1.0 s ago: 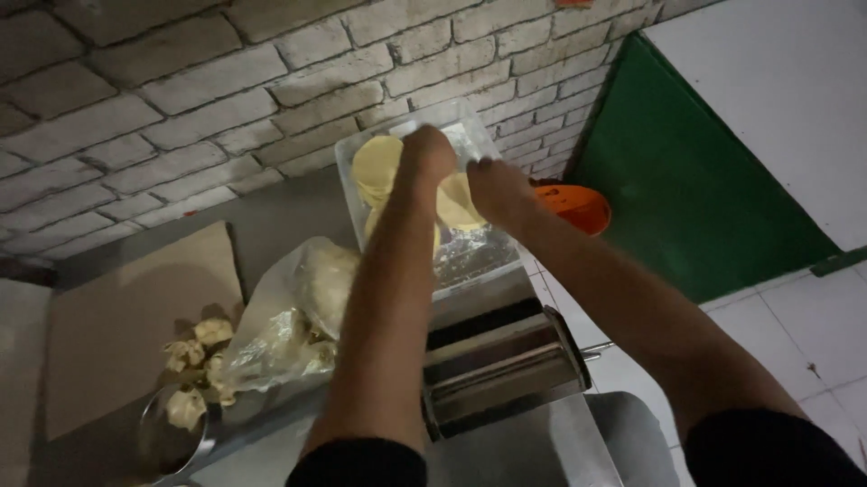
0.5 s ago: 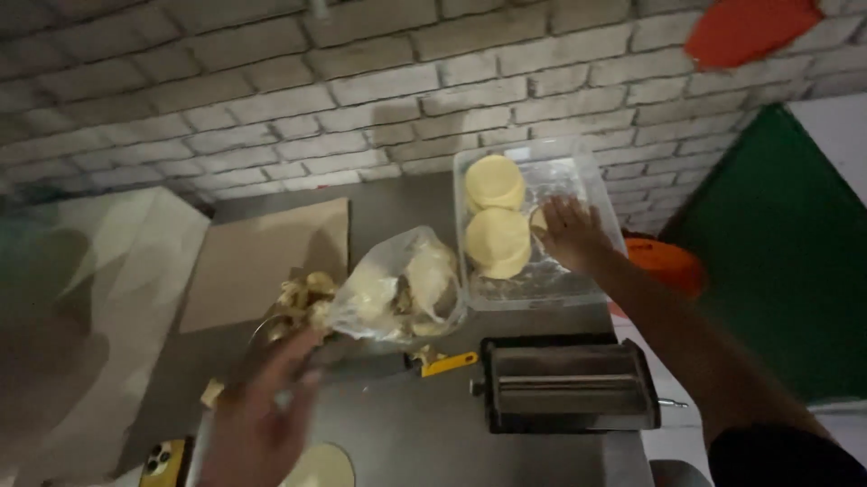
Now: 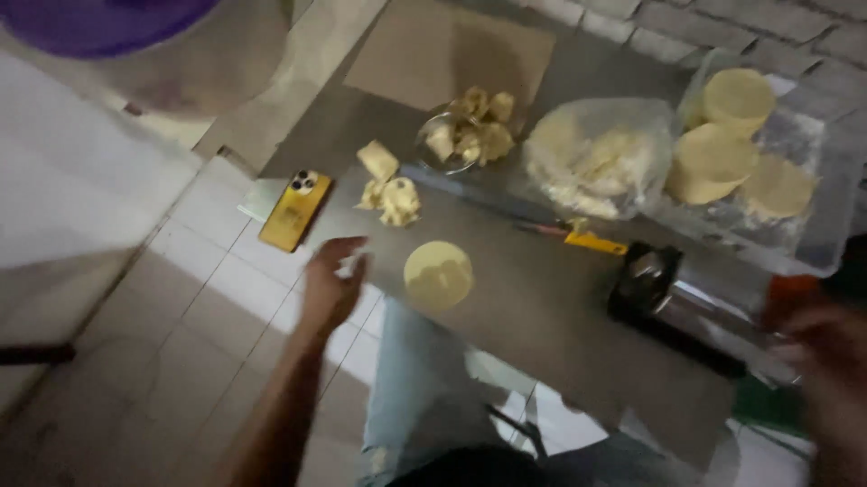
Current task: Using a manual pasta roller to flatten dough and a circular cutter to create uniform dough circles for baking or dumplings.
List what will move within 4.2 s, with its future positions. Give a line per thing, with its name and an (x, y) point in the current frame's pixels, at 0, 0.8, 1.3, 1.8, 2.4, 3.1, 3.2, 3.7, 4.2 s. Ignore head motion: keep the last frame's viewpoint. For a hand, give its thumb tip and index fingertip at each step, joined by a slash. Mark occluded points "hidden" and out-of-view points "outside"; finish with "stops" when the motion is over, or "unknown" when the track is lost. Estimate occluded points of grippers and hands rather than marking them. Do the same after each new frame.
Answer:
flat round dough circle: (438, 275) (442, 270) (432, 283) (723, 197) (799, 183) (782, 187) (783, 189) (790, 182) (790, 182)
left hand: (369, 252)/(370, 238) (452, 248)/(457, 237) (419, 265)/(425, 247) (760, 163)/(720, 133) outside/(833, 139) (857, 166)/(810, 144) (861, 167)/(810, 141) outside (443, 266)/(453, 266)
right hand: (725, 346)/(722, 317) (455, 245)/(464, 243) (456, 280)/(454, 269) (762, 200)/(770, 172) (818, 184)/(815, 169) (806, 179)/(795, 173) (810, 178)/(801, 175) outside (604, 344)/(600, 333)

